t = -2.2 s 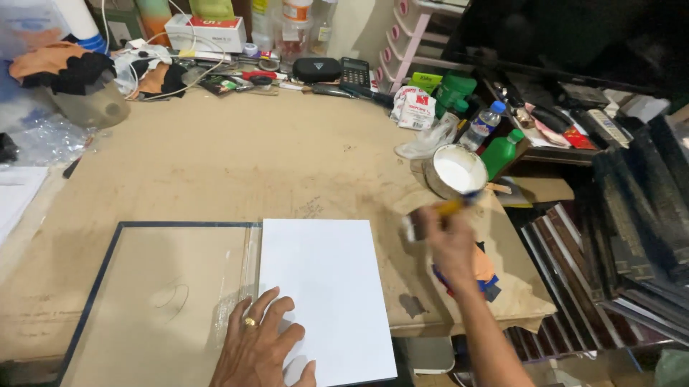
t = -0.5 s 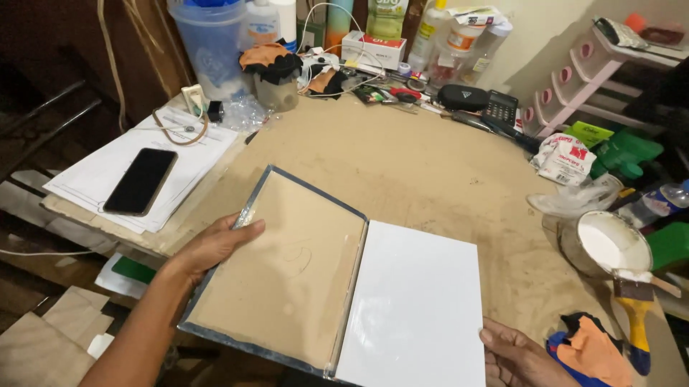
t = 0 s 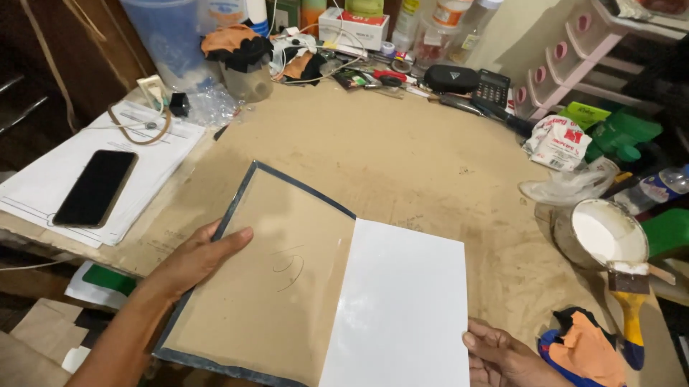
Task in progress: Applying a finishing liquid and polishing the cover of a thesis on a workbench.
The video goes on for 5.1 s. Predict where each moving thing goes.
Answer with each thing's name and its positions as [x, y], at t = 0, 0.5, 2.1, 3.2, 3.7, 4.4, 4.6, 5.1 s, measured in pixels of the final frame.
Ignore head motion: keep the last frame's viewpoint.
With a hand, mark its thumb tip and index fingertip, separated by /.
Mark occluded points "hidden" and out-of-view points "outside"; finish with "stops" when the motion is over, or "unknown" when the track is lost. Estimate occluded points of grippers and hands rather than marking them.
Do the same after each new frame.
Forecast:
dark blue hardbound thesis: [337, 299] [338, 305] [327, 287] [327, 287] [311, 298] [323, 287] stops
yellow-handled paintbrush: [630, 306] [630, 306] [376, 231] [634, 296] [644, 305] stops
left hand: [250, 230]/[253, 226] [254, 230]/[224, 218] [344, 369]/[342, 361] unknown
right hand: [463, 333]/[442, 322] [466, 335]/[447, 326] [376, 240]/[376, 233] [639, 294]/[620, 295] outside [474, 328]/[468, 354] [468, 328]/[469, 351] [459, 335]/[431, 314]

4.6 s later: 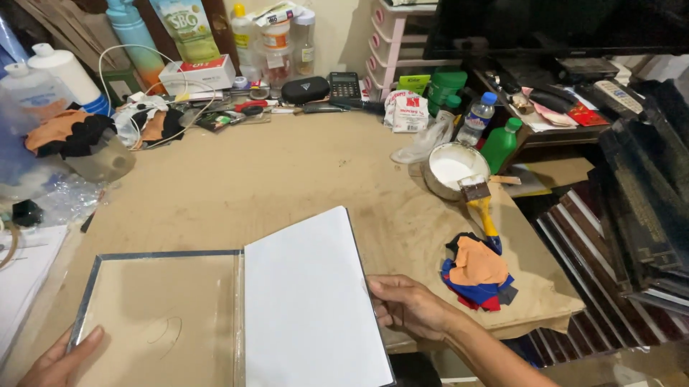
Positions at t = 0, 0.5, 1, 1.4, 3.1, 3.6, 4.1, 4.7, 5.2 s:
dark blue hardbound thesis: [243, 314] [250, 315] [258, 322] [249, 317] [221, 294] [237, 267] [208, 278] [166, 252] [172, 244]
left hand: [100, 331]/[96, 324] [112, 325]/[99, 322] [121, 306]/[119, 291] [115, 297]/[125, 278] outside/[183, 375] [221, 308]/[261, 351] [201, 373]/[200, 292] [161, 252]/[147, 212] [166, 259]/[142, 214]
right hand: [368, 285]/[376, 302] [371, 294]/[351, 289] [378, 295]/[367, 292] [376, 285]/[355, 284] unknown

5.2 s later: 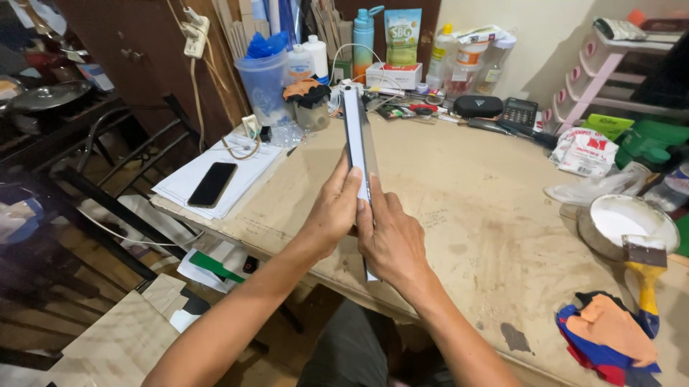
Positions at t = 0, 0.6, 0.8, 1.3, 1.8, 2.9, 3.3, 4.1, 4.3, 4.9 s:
dark blue hardbound thesis: [361, 167] [363, 178] [351, 182] [378, 205] [410, 269] [488, 323] [483, 300] [423, 239] [423, 241] [406, 247]
left hand: [360, 169]/[353, 141] [361, 182]/[354, 150] [369, 211]/[357, 181] [336, 238]/[328, 215] [372, 279]/[386, 255] [379, 278]/[387, 269] [399, 222]/[405, 207] [414, 180]/[393, 162] [414, 210]/[383, 164] [387, 183]/[393, 134]
right hand: [363, 202]/[371, 180] [365, 225]/[374, 187] [354, 226]/[358, 221] [400, 252]/[395, 247] [438, 277]/[459, 187] outside [657, 335]/[653, 322] [454, 323]/[453, 272] [473, 314]/[462, 267] [609, 345]/[630, 335]

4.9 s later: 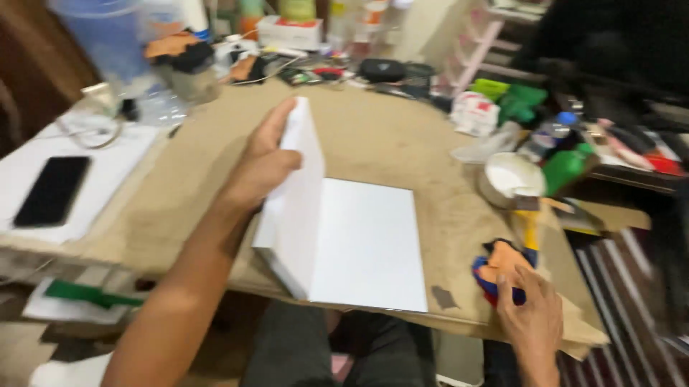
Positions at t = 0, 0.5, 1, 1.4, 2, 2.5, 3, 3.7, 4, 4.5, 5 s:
dark blue hardbound thesis: [328, 231] [321, 214] [316, 229] [333, 237] [334, 233] [320, 233] [324, 225] [331, 234] [335, 239] [334, 232] [326, 233]
orange, blue and black cloth pad: [502, 271] [342, 268] [349, 178] [323, 286] [321, 279] [340, 182] [352, 231] [423, 316] [431, 296] [351, 284] [348, 181]
left hand: [297, 162]/[296, 101] [300, 143]/[276, 90] [306, 149]/[293, 87] [313, 145]/[301, 86] [315, 146]/[303, 95] [314, 149]/[292, 86] [309, 149]/[303, 94] [312, 147]/[300, 89] [317, 145]/[303, 87] [311, 146]/[300, 90] [310, 154]/[299, 89]
right hand: [504, 280]/[517, 268] [344, 295]/[342, 266] [334, 198]/[326, 187] [313, 306]/[304, 318] [310, 288]/[309, 301] [331, 196]/[332, 197] [359, 241]/[356, 245] [429, 330]/[413, 318] [437, 306]/[431, 287] [347, 302]/[340, 287] [348, 189]/[347, 193]

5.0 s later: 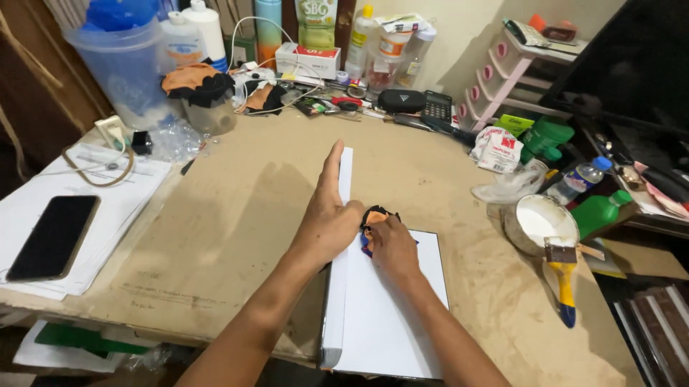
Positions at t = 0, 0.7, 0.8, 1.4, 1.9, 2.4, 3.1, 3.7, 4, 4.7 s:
dark blue hardbound thesis: [361, 292] [361, 291] [364, 293] [368, 300] [316, 273] [328, 274] [350, 281] stops
orange, blue and black cloth pad: [377, 226] [502, 347] outside outside outside [531, 366] [450, 344] [413, 301] [402, 224] [413, 308]
left hand: [350, 213]/[338, 140] [343, 209]/[332, 144] [346, 209]/[336, 144] [351, 207]/[339, 145] [353, 194]/[308, 152] [293, 235]/[281, 207] [372, 318]/[363, 271] [392, 358]/[374, 277] [388, 368]/[374, 280] [392, 375]/[374, 280]
right hand: [374, 231]/[372, 234] [507, 324]/[509, 342] [516, 386]/outside [516, 385]/[490, 373] outside/[327, 325] [544, 351]/[547, 357] [455, 351]/[449, 340] [422, 307]/[417, 307] [405, 228]/[407, 232] [416, 310]/[414, 302]

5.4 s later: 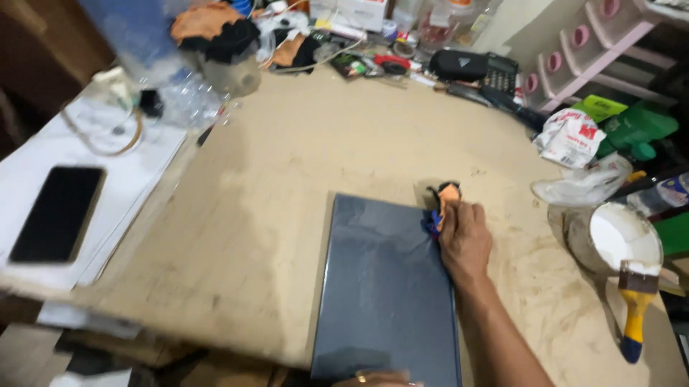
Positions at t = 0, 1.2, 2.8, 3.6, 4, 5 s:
orange, blue and black cloth pad: [444, 204] [428, 240] [531, 327] [424, 292] [425, 289] [427, 286]
orange and black cloth pad: [213, 30] [213, 30] [292, 54] outside [327, 351] [370, 283]
left hand: [399, 384]/[403, 360] [313, 358]/outside [283, 55]/[279, 69] outside [281, 325]/[319, 333] [341, 310]/[405, 298]
right hand: [450, 210]/[450, 207] [435, 226]/[439, 248] [548, 313]/[535, 344] [433, 282]/[434, 295] [438, 280]/[433, 284] [437, 280]/[434, 285]

